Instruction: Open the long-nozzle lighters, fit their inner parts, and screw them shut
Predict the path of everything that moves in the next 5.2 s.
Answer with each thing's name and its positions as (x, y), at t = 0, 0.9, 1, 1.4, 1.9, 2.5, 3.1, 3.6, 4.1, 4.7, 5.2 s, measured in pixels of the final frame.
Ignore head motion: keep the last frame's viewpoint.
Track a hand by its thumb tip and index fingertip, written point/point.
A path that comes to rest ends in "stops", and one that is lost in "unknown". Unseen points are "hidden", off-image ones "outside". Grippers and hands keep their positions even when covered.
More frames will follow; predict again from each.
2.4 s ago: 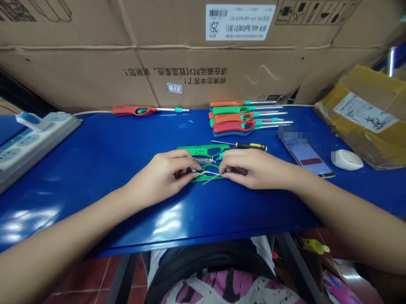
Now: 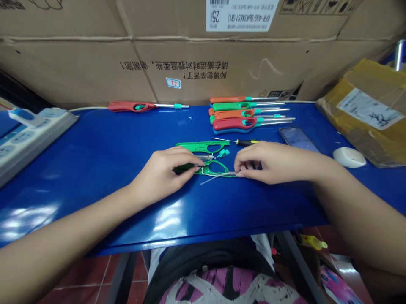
small teal plastic trigger: (223, 153) (223, 153) (223, 153) (223, 153) (221, 155) (217, 164) (214, 169) (209, 165) (206, 169) stops
thin white igniter wire: (216, 175) (218, 172) (219, 172) (219, 172) (213, 173) (213, 173) (213, 173) (213, 173) (213, 173) (206, 175) (206, 177)
right hand: (243, 174)/(241, 177) (244, 169)/(246, 176) (244, 169)/(248, 176) (241, 169)/(247, 176) (226, 156)/(224, 153) (218, 162)/(220, 161) (214, 167)/(212, 167) (215, 170)/(211, 163) (214, 171)/(204, 168) (217, 172)/(216, 173) (215, 173)/(217, 175)

